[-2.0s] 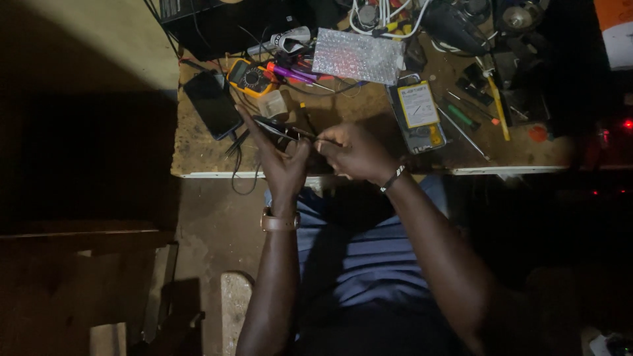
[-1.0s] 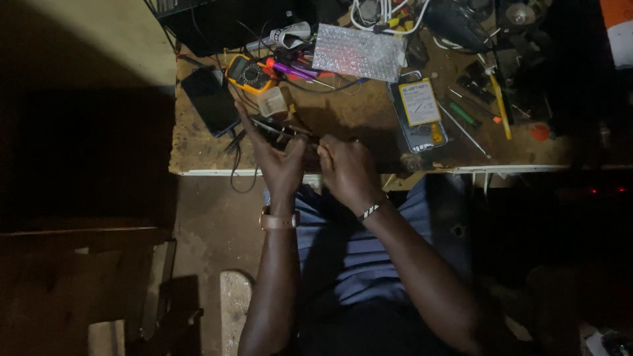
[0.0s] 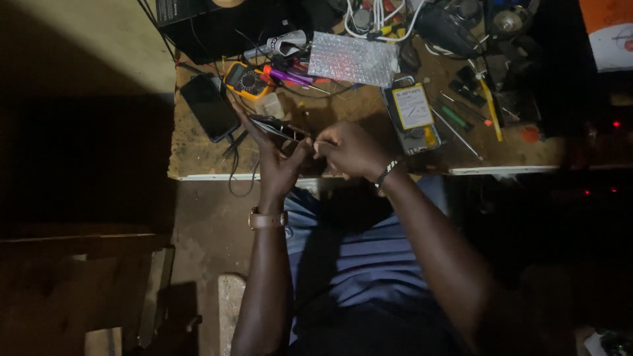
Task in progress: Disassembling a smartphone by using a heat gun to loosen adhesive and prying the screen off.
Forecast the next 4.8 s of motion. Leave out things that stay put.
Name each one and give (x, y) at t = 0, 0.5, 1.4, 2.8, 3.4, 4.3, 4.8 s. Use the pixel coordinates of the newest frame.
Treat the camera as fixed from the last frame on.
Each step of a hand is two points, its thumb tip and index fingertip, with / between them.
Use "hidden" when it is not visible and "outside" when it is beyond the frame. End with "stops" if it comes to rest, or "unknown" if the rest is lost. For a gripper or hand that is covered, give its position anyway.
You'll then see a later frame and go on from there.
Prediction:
phone screen panel with gold backing: (276, 132) (272, 136) (276, 151) (272, 146) (276, 135) stops
black and white phone body: (283, 129) (280, 132) (280, 144) (278, 140) (280, 131) stops
thin black pry tool: (318, 141) (317, 147) (332, 158) (322, 150) stops
left hand: (310, 131)/(250, 97) (301, 130)/(274, 109) (290, 134)/(258, 108) (311, 142)/(270, 125) (303, 141)/(251, 132) (310, 135)/(250, 130) (311, 139)/(259, 120)
right hand: (318, 147)/(314, 156) (325, 156)/(324, 162) (339, 156)/(342, 161) (318, 152)/(317, 159) (326, 156)/(323, 156) (326, 153)/(327, 161) (326, 152)/(322, 164)

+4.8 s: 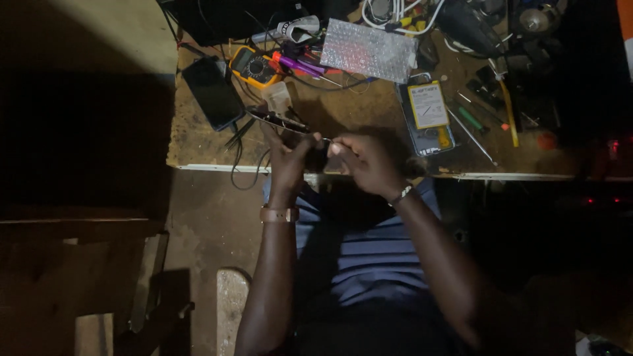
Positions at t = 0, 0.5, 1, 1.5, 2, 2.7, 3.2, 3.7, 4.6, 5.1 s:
phone screen panel with gold backing: (283, 126) (281, 124) (283, 125) (281, 124) (281, 134) (279, 137) (297, 139) (312, 133) (314, 143) (313, 144)
black and white phone body: (288, 122) (286, 120) (288, 121) (286, 119) (288, 129) (285, 130) (309, 137) (337, 131) (362, 146) (342, 146)
left hand: (318, 128)/(263, 105) (315, 122)/(255, 117) (314, 129)/(259, 120) (324, 126)/(283, 108) (316, 140)/(301, 127) (310, 132)/(294, 123) (327, 144)/(316, 126) (331, 144)/(341, 157) (328, 141)/(325, 141) (328, 130)/(317, 114)
right hand: (333, 142)/(328, 154) (339, 150)/(332, 163) (336, 147)/(336, 144) (338, 139)/(335, 140) (340, 144)/(336, 152) (356, 134)/(356, 113) (316, 147)/(321, 99) (331, 128)/(333, 123) (351, 124)/(360, 100) (334, 135)/(334, 131)

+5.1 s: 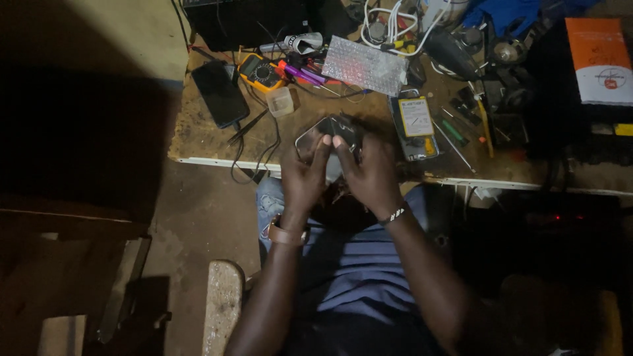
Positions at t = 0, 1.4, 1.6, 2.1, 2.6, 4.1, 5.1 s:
phone screen panel with gold backing: (316, 146) (298, 164) (292, 166) (260, 162) (281, 161) (313, 118) (313, 118)
black and white phone body: (344, 148) (391, 141) (397, 142) (385, 141) (408, 176) (358, 218) (365, 238)
left hand: (331, 133)/(321, 119) (287, 155)/(293, 149) (277, 145)/(290, 131) (231, 147)/(245, 135) (252, 152)/(270, 138) (331, 193)/(364, 184) (331, 202)/(376, 197)
right hand: (338, 137)/(337, 135) (384, 118)/(378, 111) (398, 116)/(386, 105) (367, 150)/(382, 119) (433, 149)/(394, 152) (367, 179)/(369, 183) (349, 233)/(351, 236)

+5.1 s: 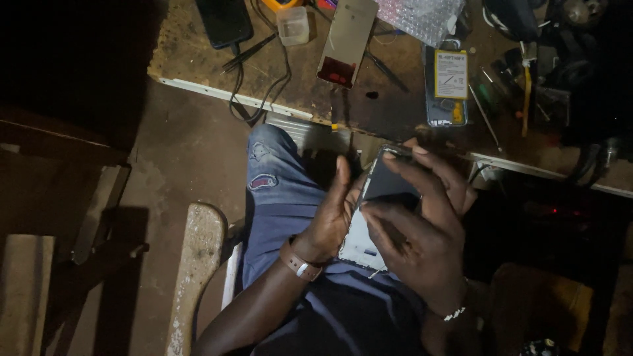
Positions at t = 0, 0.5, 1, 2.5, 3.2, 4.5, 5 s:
black and white phone body: (376, 210) (380, 204) (376, 204) (325, 166) (359, 191) (369, 218) (370, 229)
left hand: (342, 161)/(398, 162) (330, 156)/(399, 164) (325, 159)/(399, 170) (269, 142)/(346, 125) (322, 177)/(328, 156) (324, 193)/(366, 183) (320, 187)/(379, 194)
right hand: (364, 210)/(366, 212) (406, 201)/(401, 199) (512, 160)/(509, 160) (379, 251)/(367, 263) (425, 191)/(421, 181) (432, 196)/(428, 197) (523, 162)/(518, 154)

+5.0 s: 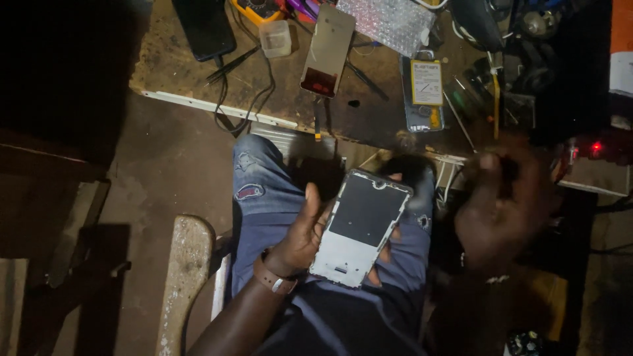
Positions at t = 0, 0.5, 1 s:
black and white phone body: (359, 229) (311, 167) (329, 138)
left hand: (309, 190)/(366, 195) (283, 136)/(338, 137) (306, 112)/(337, 102)
right hand: (499, 157)/(494, 151) (476, 139)/(470, 134) (500, 109)/(506, 99)

